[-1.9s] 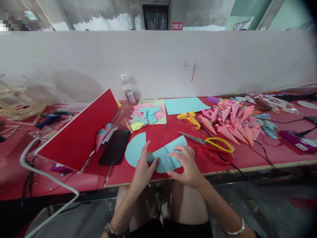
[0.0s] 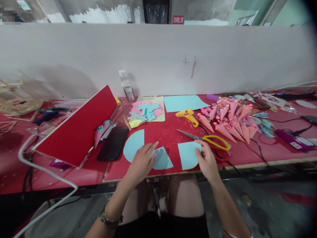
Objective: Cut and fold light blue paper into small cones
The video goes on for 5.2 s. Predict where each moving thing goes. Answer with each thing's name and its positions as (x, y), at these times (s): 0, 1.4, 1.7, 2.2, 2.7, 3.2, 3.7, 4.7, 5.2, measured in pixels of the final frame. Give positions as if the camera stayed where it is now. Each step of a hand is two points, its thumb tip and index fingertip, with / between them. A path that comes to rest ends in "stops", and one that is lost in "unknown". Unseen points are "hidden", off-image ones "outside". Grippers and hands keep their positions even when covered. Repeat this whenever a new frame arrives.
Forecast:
light blue paper piece: (189, 155) (162, 147) (157, 127) (162, 127) stops
light blue curved paper piece: (133, 145) (127, 158) (124, 159) (144, 150) (157, 152) (158, 153) (155, 155) (156, 159) (155, 159)
left hand: (155, 154)/(159, 143) (126, 174)/(133, 164) (118, 165)/(123, 160) (134, 157)/(139, 154) (152, 157)/(148, 147) (157, 154)/(156, 157) (156, 155)/(155, 163) (156, 155)/(157, 160) (150, 154)/(149, 166)
right hand: (195, 149)/(195, 142) (174, 151)/(164, 147) (159, 137)/(156, 128) (159, 153)/(169, 136) (159, 152)/(158, 145) (159, 153)/(159, 150) (155, 161)/(154, 153) (159, 156)/(158, 156) (161, 151)/(166, 160)

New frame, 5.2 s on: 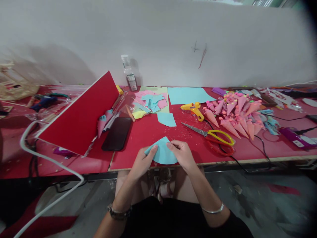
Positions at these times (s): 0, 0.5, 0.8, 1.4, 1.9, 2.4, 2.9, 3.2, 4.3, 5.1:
light blue curved paper piece: (162, 151) (160, 170) (153, 159) (161, 160) (163, 158) (168, 141) (167, 153) (165, 156) (167, 149) (170, 151)
left hand: (157, 146)/(155, 158) (162, 153)/(155, 163) (149, 148)/(141, 159) (155, 148)/(147, 161) (161, 146)/(160, 150) (160, 151)/(163, 154) (169, 160)/(167, 162) (170, 166)/(167, 157) (151, 150)/(158, 139) (157, 151)/(163, 141)
right hand: (168, 143)/(172, 153) (159, 157)/(166, 165) (178, 143)/(176, 151) (181, 144)/(180, 149) (166, 148)/(167, 153) (182, 135)/(179, 141) (163, 169)/(166, 147) (162, 175)/(164, 153) (176, 139)/(179, 147) (179, 148)/(180, 154)

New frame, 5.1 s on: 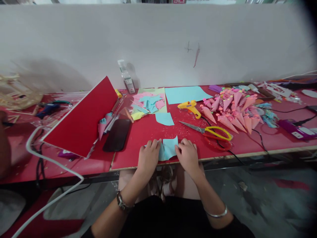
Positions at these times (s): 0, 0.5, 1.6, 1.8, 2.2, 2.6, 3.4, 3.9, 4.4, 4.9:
light blue curved paper piece: (168, 149) (182, 148) (159, 163) (161, 152) (162, 150) stops
light blue curved paper piece: hidden (162, 152) (162, 133) stops
left hand: (155, 149)/(161, 140) (155, 150)/(161, 140) (152, 160)/(164, 156) (157, 159)/(165, 152) (161, 162)/(165, 157) (161, 156)/(163, 156) (160, 154)/(159, 155) (158, 152)/(153, 157) stops
right hand: (176, 146)/(178, 151) (188, 145)/(190, 152) (166, 160)/(159, 153) (169, 153)/(164, 152) (170, 159)/(167, 155) (171, 155)/(170, 157) (171, 153)/(171, 155) (170, 152)/(173, 155) (177, 150)/(172, 152) (170, 152)/(172, 154)

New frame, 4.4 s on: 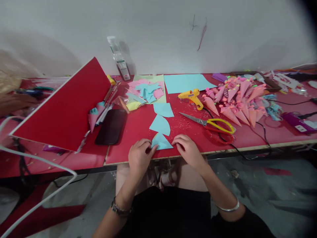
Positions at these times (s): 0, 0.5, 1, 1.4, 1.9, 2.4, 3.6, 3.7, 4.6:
light blue curved paper piece: (161, 142) (160, 142) (160, 142) (160, 139) (161, 143) (162, 143) (159, 147) stops
left hand: (156, 146)/(151, 152) (156, 145)/(150, 152) (150, 144)/(150, 140) (163, 166)/(167, 149) (149, 166)/(155, 150) (159, 162)/(161, 148) (153, 155)/(150, 157) (153, 154)/(149, 157) (145, 153)/(149, 147)
right hand: (177, 144)/(171, 146) (168, 146)/(171, 148) (169, 146)/(172, 149) (169, 146)/(171, 148) (177, 145)/(172, 146) (166, 164)/(161, 148) (160, 153)/(163, 152) (160, 151)/(164, 152) (160, 147)/(164, 147)

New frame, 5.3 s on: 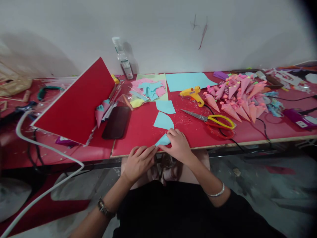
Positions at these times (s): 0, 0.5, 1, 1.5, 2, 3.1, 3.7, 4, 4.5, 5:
light blue curved paper piece: (163, 141) (163, 141) (162, 141) (159, 138) (136, 130) stops
light blue curved paper piece: (164, 121) (164, 121) (162, 121) (159, 124) (165, 138) (169, 137) stops
left hand: (152, 156)/(158, 148) (150, 157)/(157, 148) (150, 157)/(156, 149) (156, 143)/(155, 143) (155, 143)/(157, 129) (165, 147)/(165, 147) (167, 145)/(163, 143) (166, 142)/(161, 146) stops
right hand: (161, 144)/(166, 140) (172, 139)/(166, 129) (167, 135)/(162, 126) (166, 137)/(163, 127) (167, 149)/(166, 133) (180, 145)/(180, 148) (177, 142)/(179, 144) (177, 141)/(178, 144) (174, 142)/(178, 144) (184, 140)/(184, 143)

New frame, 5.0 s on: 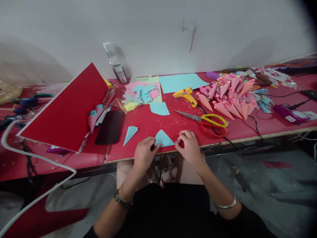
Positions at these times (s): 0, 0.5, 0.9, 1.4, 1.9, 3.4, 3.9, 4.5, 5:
left hand: (161, 144)/(155, 150) (160, 147)/(160, 146) (160, 145)/(157, 147) (161, 145)/(157, 147) (160, 145)/(156, 144) (156, 144)/(153, 146) (160, 152)/(164, 144) (161, 154)/(163, 150) (157, 148)/(155, 150)
right hand: (178, 142)/(178, 144) (174, 146)/(174, 148) (176, 147)/(176, 149) (169, 146)/(172, 148) (170, 145)/(174, 148) (175, 150)/(166, 145) (167, 155)/(163, 146) (167, 153)/(165, 147) (164, 146)/(167, 147)

